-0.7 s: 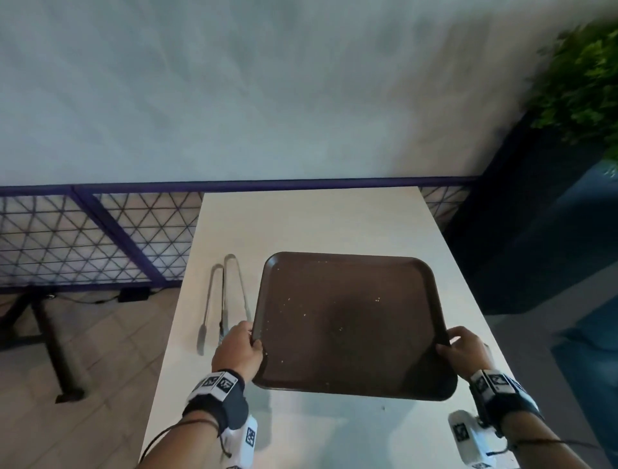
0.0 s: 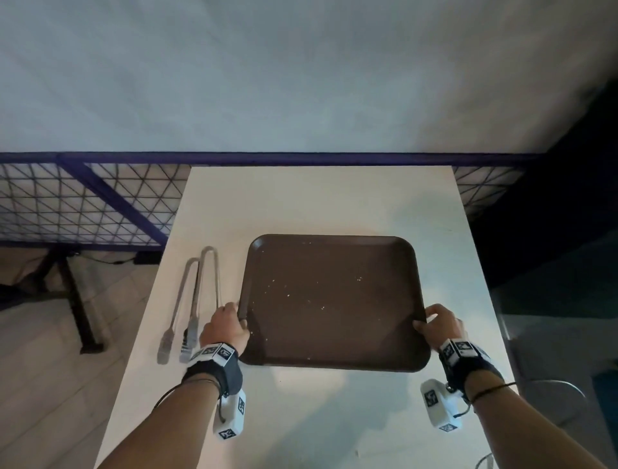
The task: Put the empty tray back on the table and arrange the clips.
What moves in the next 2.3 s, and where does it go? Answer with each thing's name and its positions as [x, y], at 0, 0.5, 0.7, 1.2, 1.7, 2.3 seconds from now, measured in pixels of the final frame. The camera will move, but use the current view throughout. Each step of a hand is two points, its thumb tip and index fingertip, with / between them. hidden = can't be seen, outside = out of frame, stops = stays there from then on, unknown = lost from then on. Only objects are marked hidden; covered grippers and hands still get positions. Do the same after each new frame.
metal tongs: [183, 308] [183, 308] [183, 308] [190, 307] [197, 288] [300, 295]
metal tongs: [207, 296] [207, 296] [207, 296] [208, 295] [239, 284] [346, 297]
left hand: [243, 320]/[237, 309] [184, 309]/[187, 306] [175, 320]/[174, 315] [170, 333]/[176, 312] [178, 319]/[180, 295] [288, 316]/[287, 293]
right hand: [415, 323]/[420, 319] [334, 294]/[336, 288] [244, 307]/[252, 298] [214, 320]/[219, 309] [250, 308]/[246, 302] [367, 322]/[362, 309]

